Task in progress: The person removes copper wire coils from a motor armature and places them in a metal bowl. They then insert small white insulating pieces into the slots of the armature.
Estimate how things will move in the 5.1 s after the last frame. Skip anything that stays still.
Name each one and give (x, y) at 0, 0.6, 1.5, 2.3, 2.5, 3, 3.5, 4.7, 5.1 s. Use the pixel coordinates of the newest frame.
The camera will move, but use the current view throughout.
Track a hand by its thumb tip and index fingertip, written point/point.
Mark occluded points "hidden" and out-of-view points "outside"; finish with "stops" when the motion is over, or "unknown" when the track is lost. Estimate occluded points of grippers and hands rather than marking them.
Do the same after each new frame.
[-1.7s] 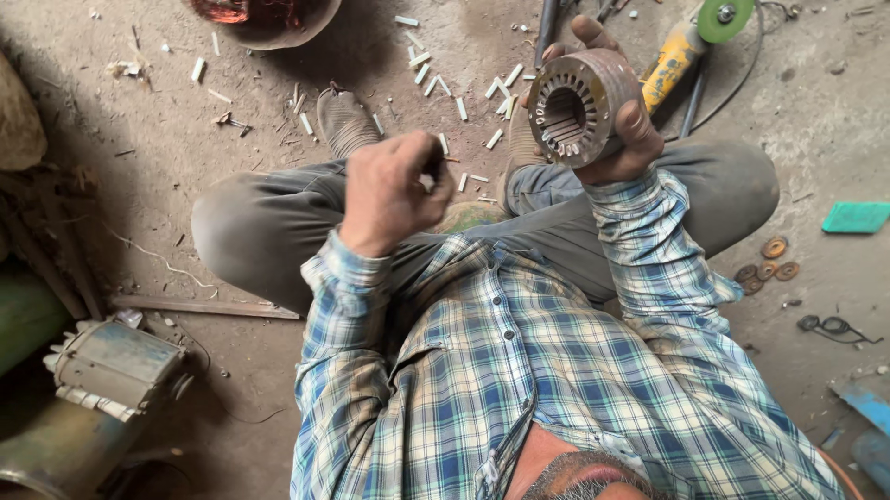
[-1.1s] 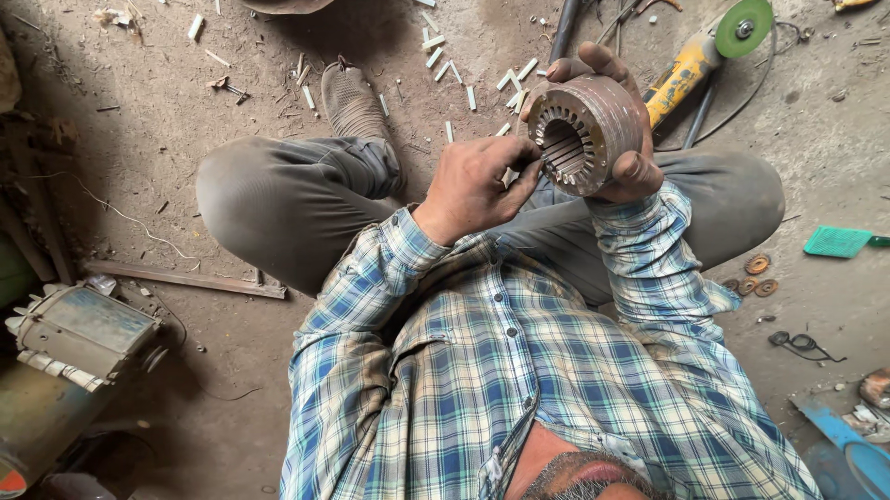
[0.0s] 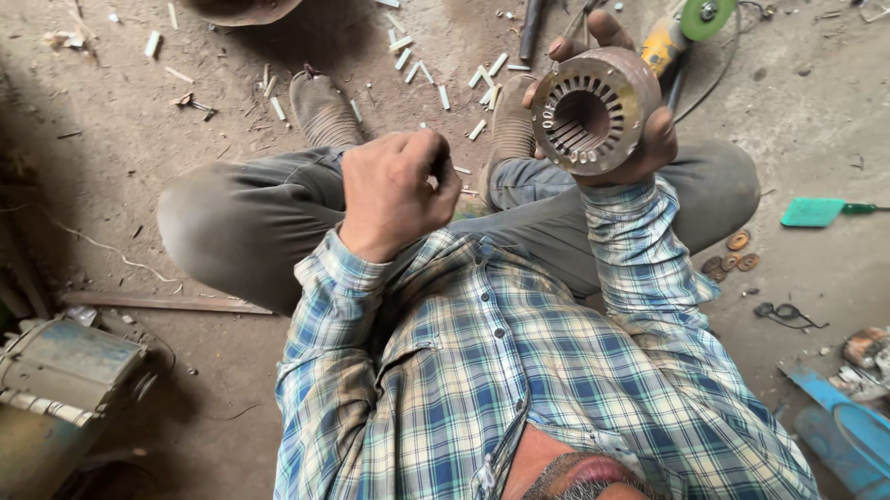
slotted metal motor core: (594, 111) (598, 112) (557, 119) (550, 115) (558, 112) (558, 115) (552, 120) (559, 113) (549, 125)
left hand: (451, 164)/(442, 158) (505, 174)/(495, 161) (544, 176)/(551, 120) (537, 164)/(535, 123) (526, 167)/(519, 143) (525, 166)/(519, 158) (521, 164)/(511, 163) (525, 160)/(521, 143) (521, 167)/(517, 164)
right hand: (673, 122)/(594, 24) (690, 73)/(570, 34) (627, 116)/(540, 46) (612, 115)/(541, 40) (617, 118)/(557, 36) (594, 145)/(573, 27) (568, 164)/(574, 38) (608, 130)/(574, 23) (578, 162)/(574, 29)

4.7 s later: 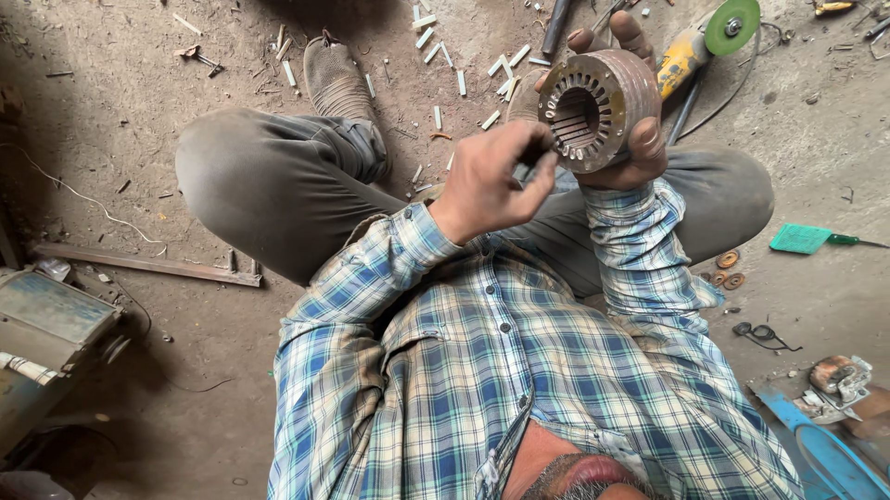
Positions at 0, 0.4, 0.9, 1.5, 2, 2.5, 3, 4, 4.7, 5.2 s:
slotted metal motor core: (597, 110) (585, 121) (582, 131) (577, 130) (666, 111) (623, 106) (611, 114) (601, 117) (595, 116) (584, 125)
left hand: (553, 156)/(552, 137) (546, 162)/(542, 159) (546, 172)/(538, 168) (546, 169)/(533, 168) (496, 152)/(487, 145) (559, 163)/(566, 139) (549, 138)/(545, 123) (534, 142)/(529, 133) (537, 134)/(533, 115) (531, 142)/(528, 129)
right hand: (648, 132)/(622, 20) (614, 161)/(622, 26) (595, 180)/(622, 36) (584, 181)/(642, 12) (751, 135)/outside (715, 107)/outside (686, 120)/(611, 36) (657, 123)/(603, 35) (665, 112)/(592, 42) (639, 127)/(572, 53)

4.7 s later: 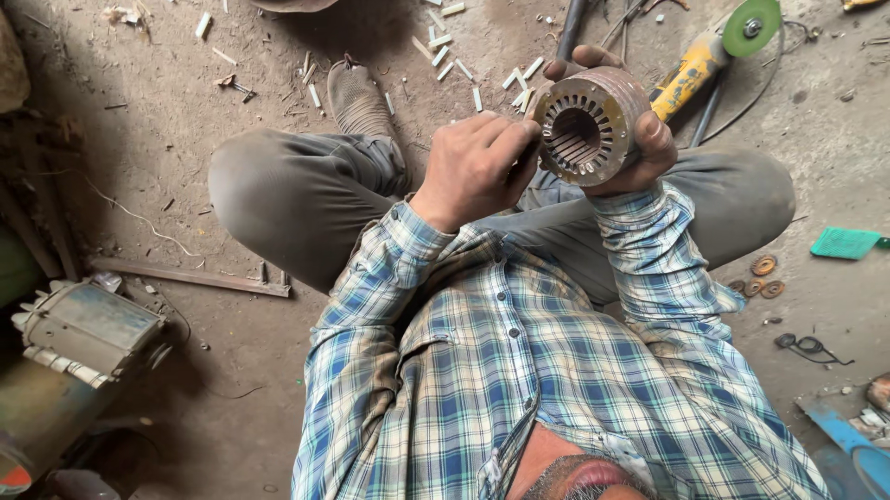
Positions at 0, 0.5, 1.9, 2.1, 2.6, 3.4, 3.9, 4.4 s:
slotted metal motor core: (590, 126) (577, 136) (572, 155) (569, 157) (563, 162) (556, 154) (563, 135) (567, 137)
left hand: (535, 146)/(530, 128) (531, 154)/(527, 141) (530, 165)/(528, 81) (532, 173)/(521, 61) (523, 173)/(522, 66) (521, 145)/(526, 76) (515, 158)/(513, 147) (517, 160)/(518, 149)
right hand: (655, 120)/(584, 57) (629, 136)/(565, 68) (629, 158)/(563, 98) (631, 158)/(556, 97) (621, 158)/(542, 107) (612, 141)/(538, 98) (611, 122)/(551, 80) (605, 132)/(551, 85)

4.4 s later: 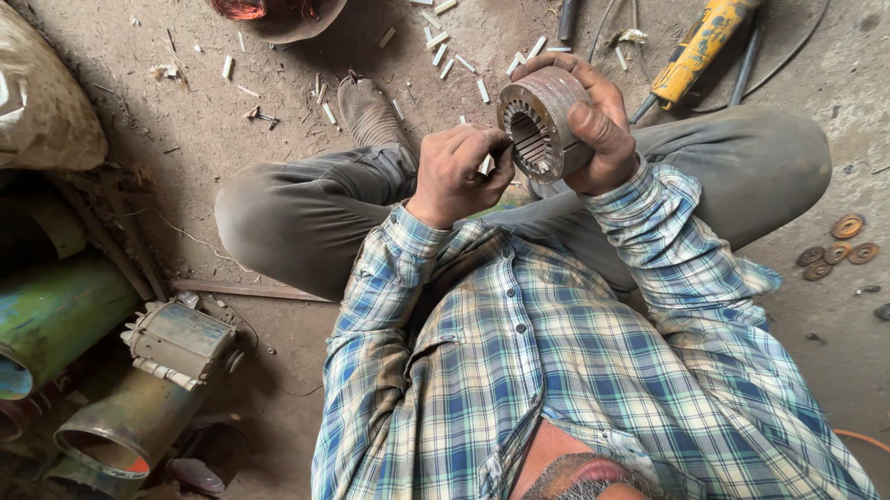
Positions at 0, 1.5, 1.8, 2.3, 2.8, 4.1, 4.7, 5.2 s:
slotted metal motor core: (547, 124) (549, 124) (550, 125) (550, 122) (550, 117) (577, 85) (584, 75) (531, 60)
left hand: (510, 150)/(506, 141) (512, 147)/(506, 137) (510, 147)/(506, 138) (512, 141)/(506, 134) (514, 128)/(505, 126) (564, 154)/(500, 56) (571, 140)/(545, 79) (525, 107)/(487, 50)
right hand: (580, 115)/(528, 68) (583, 113)/(536, 65) (580, 115)/(534, 65) (581, 114)/(534, 63) (590, 85)/(534, 42) (666, 12)/outside (667, 22)/(581, 20) (597, 68)/(570, 51)

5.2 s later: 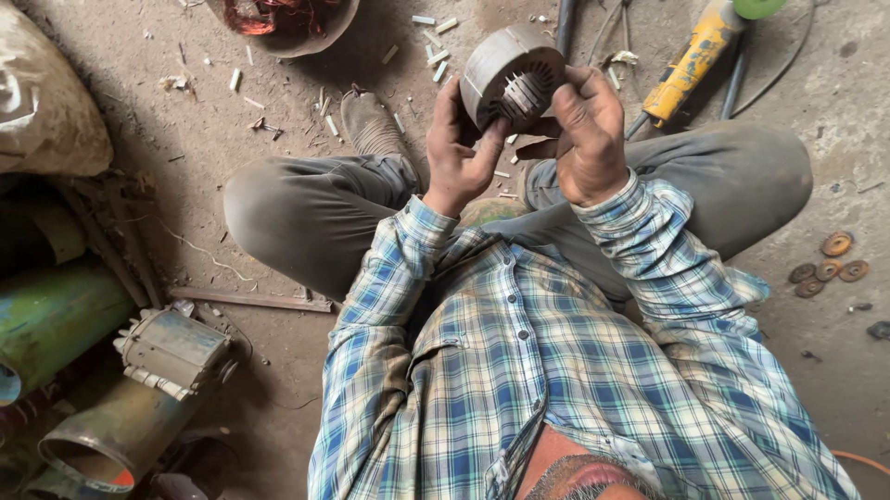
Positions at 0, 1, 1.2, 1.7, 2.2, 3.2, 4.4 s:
slotted metal motor core: (513, 81) (529, 126) (530, 128) (528, 131) (528, 131) (533, 117) (538, 117)
left hand: (508, 124)/(472, 70) (516, 150)/(500, 104) (518, 153)/(498, 104) (517, 154)/(494, 105) (518, 157)/(493, 101) (516, 158)/(489, 112) (520, 160)/(527, 165)
right hand: (573, 89)/(550, 74) (539, 111)/(543, 74) (543, 111)/(545, 77) (541, 120)/(538, 77) (538, 124)/(542, 80) (585, 89)/(535, 51) (542, 163)/(553, 57)

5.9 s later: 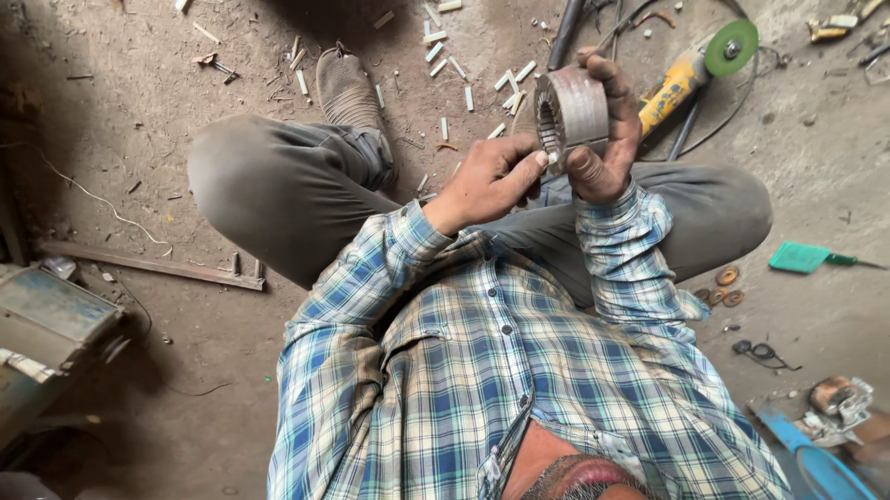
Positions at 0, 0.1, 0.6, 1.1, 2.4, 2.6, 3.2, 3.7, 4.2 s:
slotted metal motor core: (570, 118) (571, 119) (583, 119) (567, 127) (635, 110) (632, 110) (570, 125) (557, 132) (565, 136)
left hand: (541, 159)/(541, 169) (540, 157)/(540, 171) (548, 162)/(540, 146) (543, 160)/(541, 173) (535, 150)/(526, 75) (547, 157)/(534, 71) (545, 125)/(531, 76) (534, 124)/(527, 85) (548, 134)/(532, 78)
right hand: (579, 159)/(599, 59) (581, 157)/(598, 60) (601, 152)/(608, 59) (564, 170)/(587, 77) (731, 89)/(651, 42) (725, 87)/(646, 44) (646, 119)/(587, 61) (633, 109)/(565, 71) (644, 84)/(558, 79)

